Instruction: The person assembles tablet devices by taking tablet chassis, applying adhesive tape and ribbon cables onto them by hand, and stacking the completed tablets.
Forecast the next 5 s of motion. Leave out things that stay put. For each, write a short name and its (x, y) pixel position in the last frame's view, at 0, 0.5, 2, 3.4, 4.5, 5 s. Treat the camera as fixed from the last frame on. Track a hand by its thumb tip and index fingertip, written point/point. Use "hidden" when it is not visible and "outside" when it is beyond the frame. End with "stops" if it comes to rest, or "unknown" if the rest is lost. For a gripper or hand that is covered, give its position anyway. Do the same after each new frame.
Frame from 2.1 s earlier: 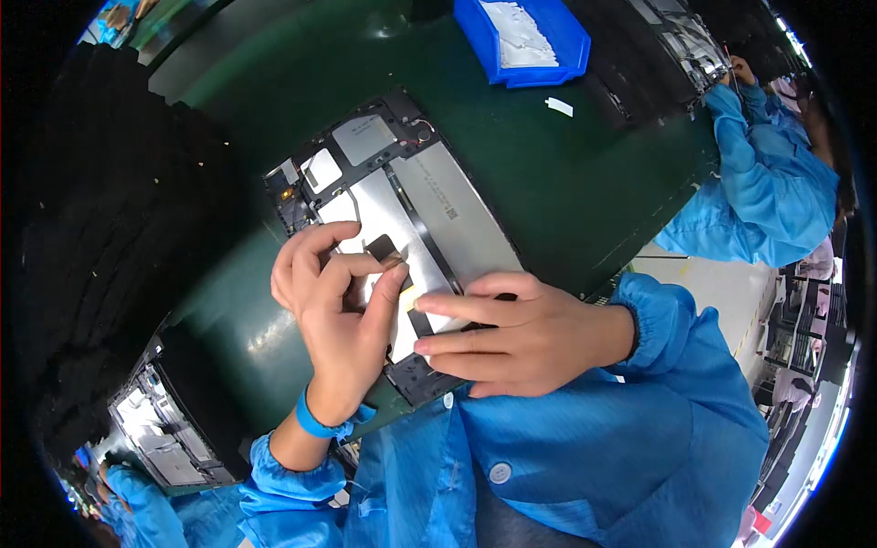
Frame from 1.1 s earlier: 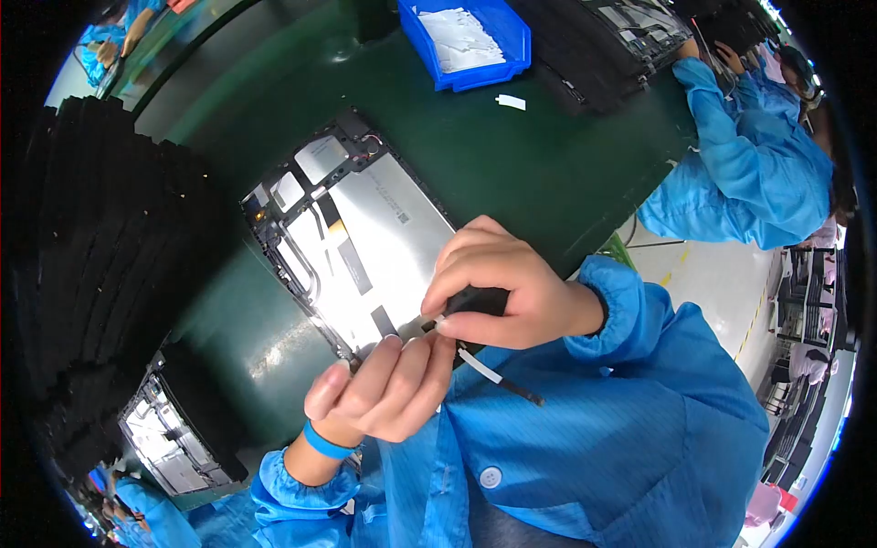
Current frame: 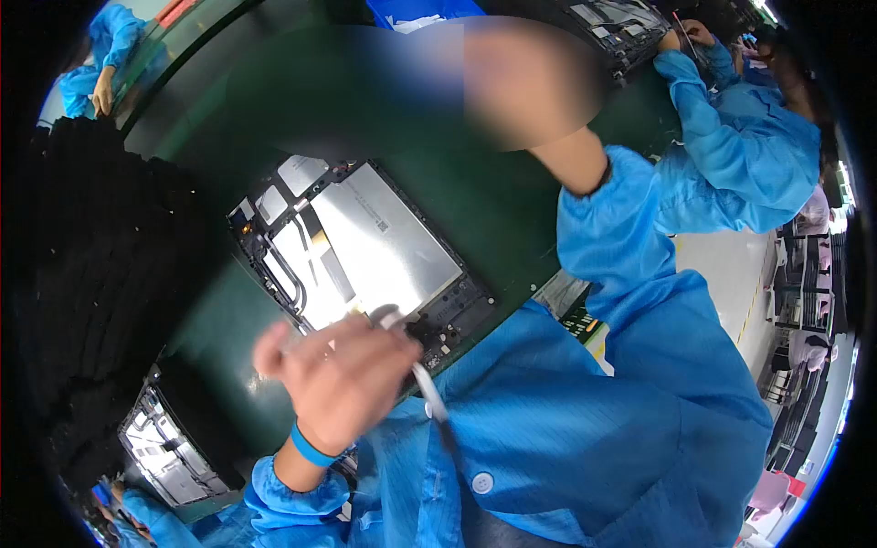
open tablet chassis with ribbon cables: (359, 260) (351, 278) (351, 265) (363, 251) stops
open tablet chassis with ribbon cables: hidden hidden hidden (289, 36) outside (282, 143)
left hand: (389, 352)/(401, 349) (362, 272)/(347, 277) (363, 270)/(348, 275) (337, 329)/(316, 287) (296, 300)/(246, 253) (205, 338)/(205, 250)
right hand: (451, 68)/(453, 48) (438, 338)/(427, 327) (427, 328)/(420, 319) (264, 21)/(265, 15) unknown

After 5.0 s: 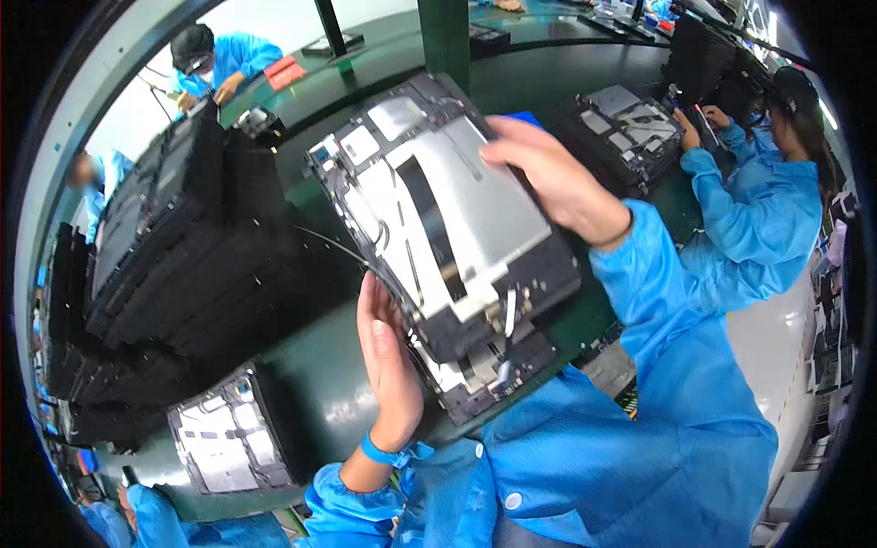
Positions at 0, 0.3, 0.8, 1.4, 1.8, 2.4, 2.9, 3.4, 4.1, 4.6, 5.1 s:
open tablet chassis with ribbon cables: (441, 219) (459, 297) (456, 312) (451, 307) (459, 308) (448, 307) (450, 303) (458, 308) (465, 306) (470, 303) (459, 310)
left hand: (373, 323)/(367, 274) (430, 372)/(387, 334) (447, 335)/(427, 310) (472, 403)/(485, 394) (455, 390)/(459, 385) (440, 321)/(428, 324) (424, 322)/(419, 299) (495, 396)/(512, 388) (515, 395)/(526, 400) (499, 385)/(511, 384) (474, 311)/(461, 313)
right hand: (480, 151)/(462, 131) (510, 260)/(487, 208) (494, 305)/(468, 286) (472, 361)/(477, 353) (525, 153)/(529, 156) (515, 408)/(491, 375) (519, 364)/(495, 353) (512, 373)/(504, 360) (529, 367)/(530, 368) (521, 201)/(519, 198) (526, 362)/(517, 349)

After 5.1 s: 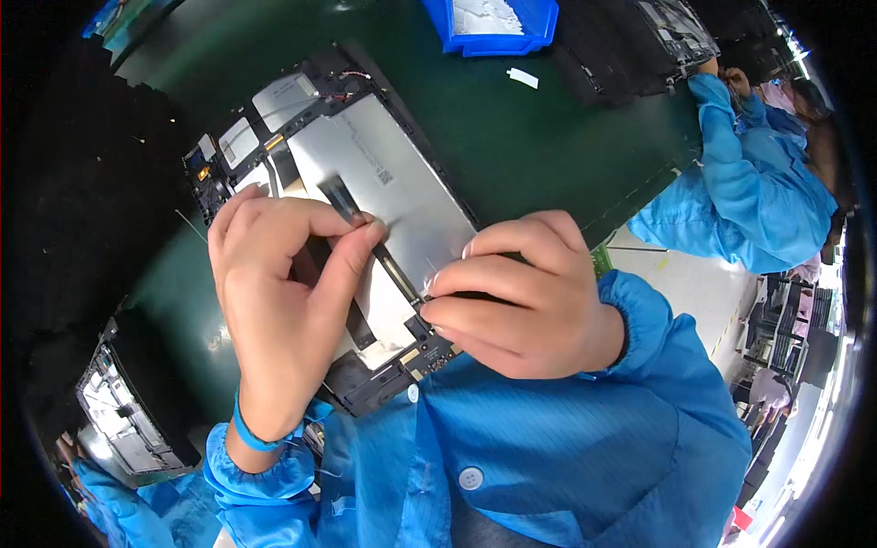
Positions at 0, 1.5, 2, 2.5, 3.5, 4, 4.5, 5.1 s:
open tablet chassis with ribbon cables: hidden hidden hidden (343, 249) (377, 416) (180, 487) (109, 451) hidden
open tablet chassis with ribbon cables: (336, 230) (351, 204) (337, 222) (326, 237) (358, 417) (164, 492) (99, 446) (110, 416)
left hand: (363, 233)/(338, 239) (360, 238)/(336, 231) (342, 224)/(325, 197) (276, 316)/(252, 260) (361, 468)/(284, 323) (154, 547)/(140, 484) (75, 460)/(77, 445) (109, 460)/(111, 431)
right hand: (452, 323)/(437, 311) (439, 307)/(446, 304) (423, 306)/(401, 261) (435, 234)/(435, 131) (379, 328)/(317, 217) (157, 373)/(165, 339) (85, 450)/(87, 399) (120, 423)/(129, 389)

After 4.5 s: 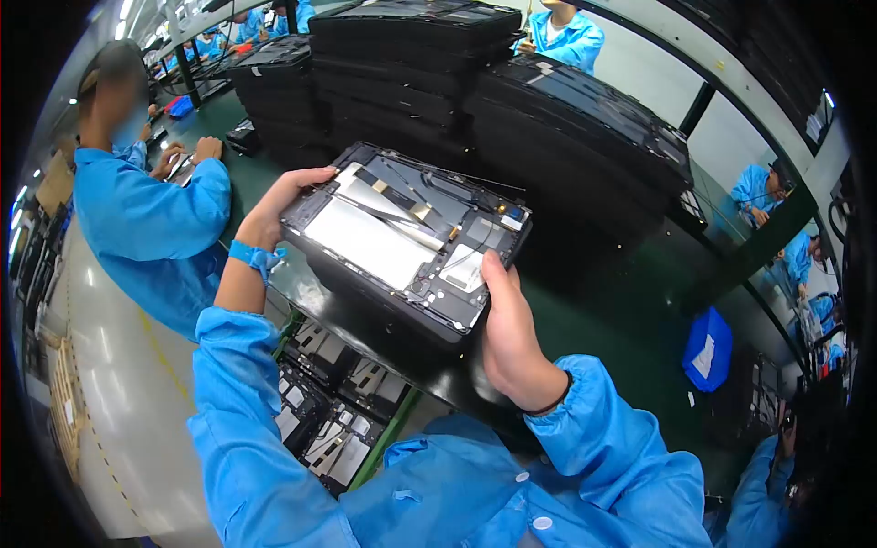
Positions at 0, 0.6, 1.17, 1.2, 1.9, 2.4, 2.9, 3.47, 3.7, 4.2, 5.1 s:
open tablet chassis with ribbon cables: (406, 236) (406, 245) (375, 212) (375, 210) (444, 207) stops
left hand: (329, 167)/(339, 177) (292, 211)/(319, 219) (267, 215)/(280, 200) (261, 216)/(276, 201) unknown
right hand: (492, 252)/(479, 244) (485, 288)/(459, 279) (440, 237)/(443, 260) (439, 237)/(444, 260) unknown

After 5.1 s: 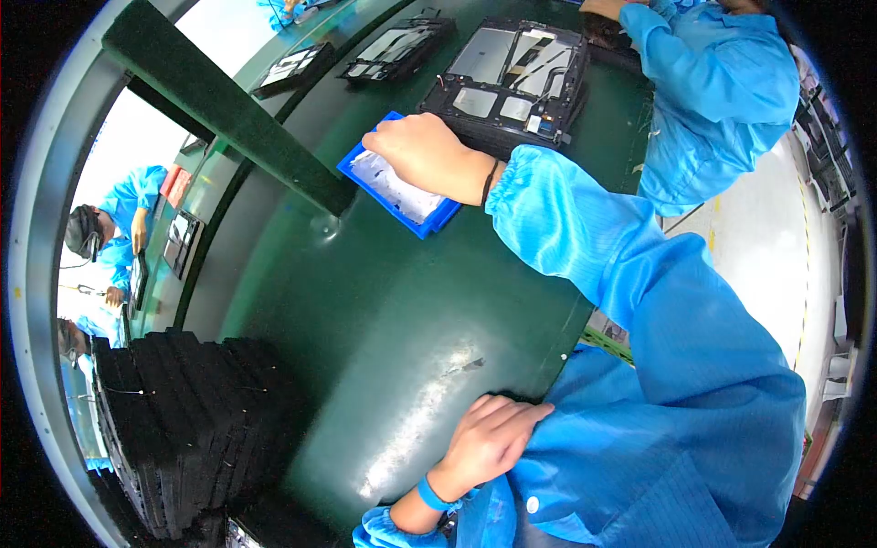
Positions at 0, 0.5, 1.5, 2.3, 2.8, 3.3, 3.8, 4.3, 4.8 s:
left hand: (525, 425)/(547, 408) (523, 428)/(545, 411) (518, 440)/(537, 424) stops
right hand: (386, 152)/(378, 151) (412, 206)/(366, 176) (391, 164)/(376, 159) (389, 177)/(382, 173) (381, 174)/(364, 164) (400, 200)/(399, 193) (396, 200)/(389, 195) (404, 212)/(399, 196) (433, 237)/(432, 217)

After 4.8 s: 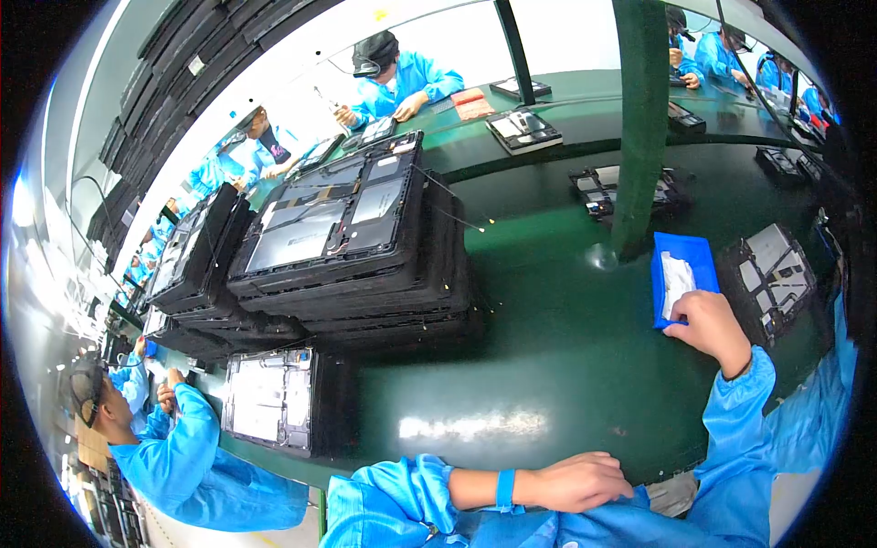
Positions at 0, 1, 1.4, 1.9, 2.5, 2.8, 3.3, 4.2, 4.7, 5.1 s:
open tablet chassis with ribbon cables: (623, 192) (623, 192) (623, 192) (564, 203) (576, 206) (517, 142) (590, 314) (578, 391) (576, 391) (572, 389)
left hand: (610, 501)/(626, 495) (609, 496)/(631, 490) (529, 439)/(548, 426) (528, 429)/(546, 422) (528, 424)/(546, 416) (533, 418)/(548, 416) (498, 383)/(508, 354) (523, 415)/(518, 376) (546, 421)/(548, 420) (541, 453)/(549, 459)
right hand: (671, 335)/(680, 322) (696, 305)/(689, 294) (602, 304)/(594, 302) (570, 184)/(572, 182) (579, 176)/(581, 173) (527, 110)/(523, 95) (627, 279)/(630, 232) (598, 389)/(598, 359) (566, 423)/(566, 416) (562, 426)/(571, 424)

